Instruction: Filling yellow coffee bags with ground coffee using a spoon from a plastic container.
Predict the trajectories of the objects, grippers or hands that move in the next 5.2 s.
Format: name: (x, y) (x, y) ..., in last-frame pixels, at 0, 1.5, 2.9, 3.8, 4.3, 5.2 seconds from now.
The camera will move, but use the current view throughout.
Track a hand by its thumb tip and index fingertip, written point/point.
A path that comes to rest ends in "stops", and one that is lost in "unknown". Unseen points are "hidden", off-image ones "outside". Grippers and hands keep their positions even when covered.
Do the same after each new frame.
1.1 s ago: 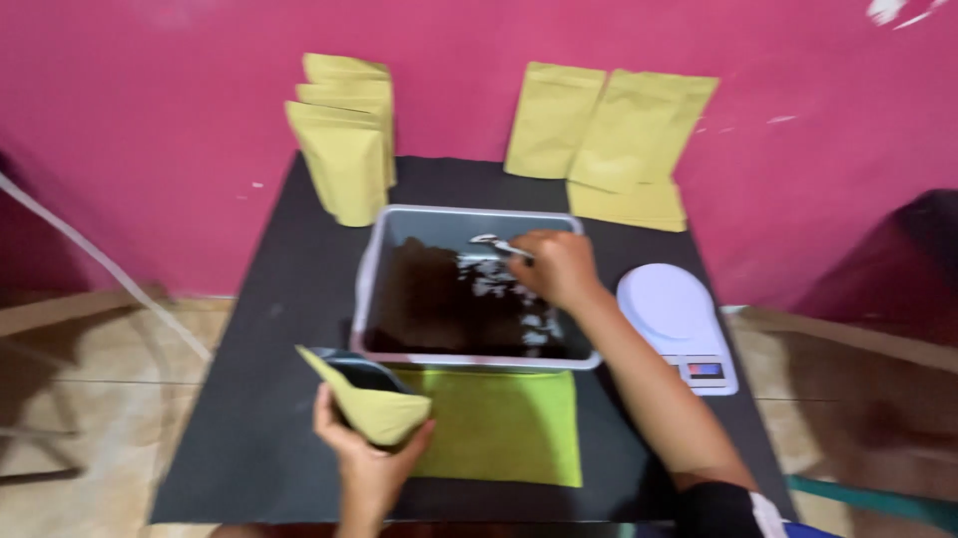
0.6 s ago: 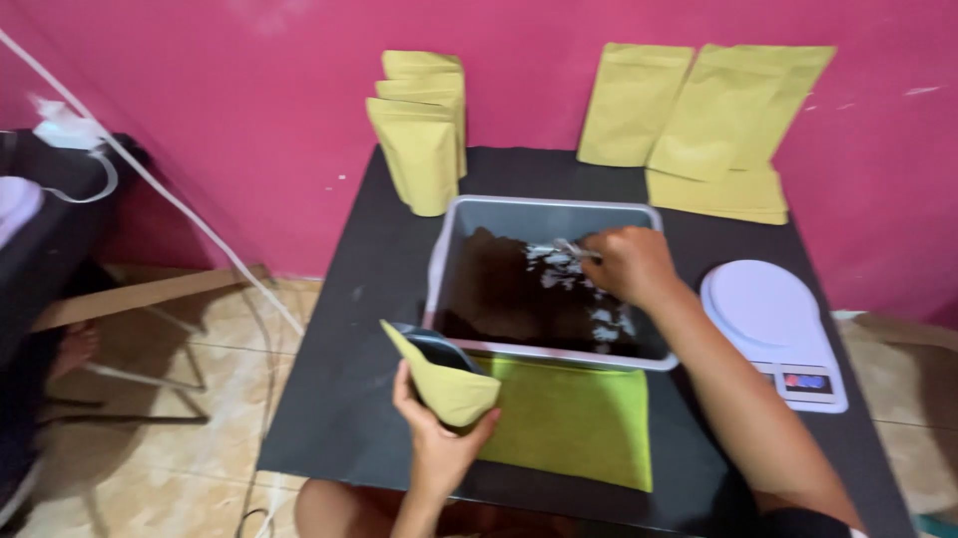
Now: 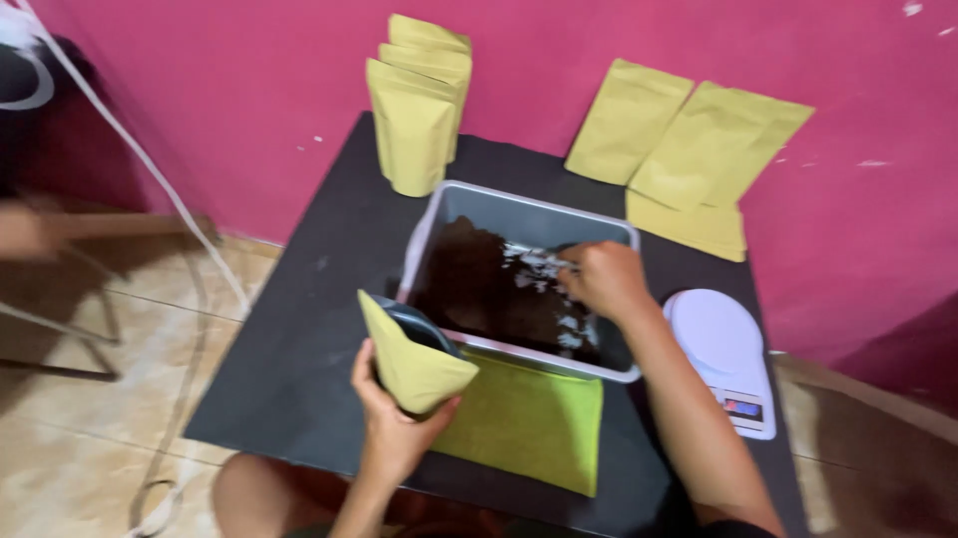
right hand: (568, 276)/(567, 260) (577, 272)/(579, 258) (570, 276)/(563, 265) (572, 281)/(567, 271) (566, 284)/(564, 273) (587, 286)/(588, 279)

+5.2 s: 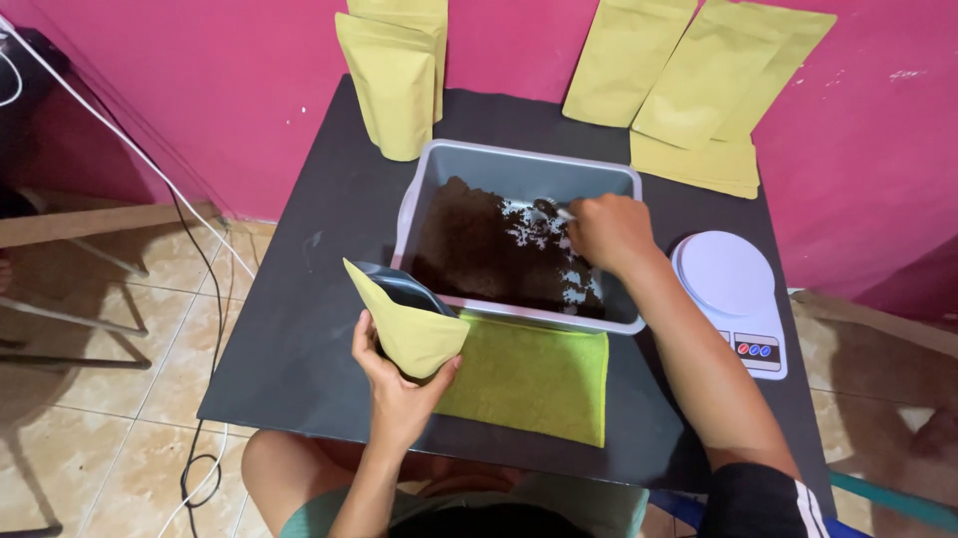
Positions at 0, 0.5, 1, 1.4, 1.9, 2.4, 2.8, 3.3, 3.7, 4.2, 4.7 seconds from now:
metal spoon: (561, 212) (553, 222) (590, 219) (595, 233) (584, 256) (545, 266) (604, 279) (529, 266) (562, 225) (583, 259) (567, 212)
right hand: (581, 230)/(582, 224) (576, 228)/(569, 216) (612, 208)/(624, 208) (619, 224)/(629, 226) (609, 262)/(620, 258) (567, 267)/(569, 269) (623, 277)/(630, 276) (546, 263)/(545, 265) (583, 240)/(583, 243) (601, 256)/(597, 257) (582, 217)/(578, 211)

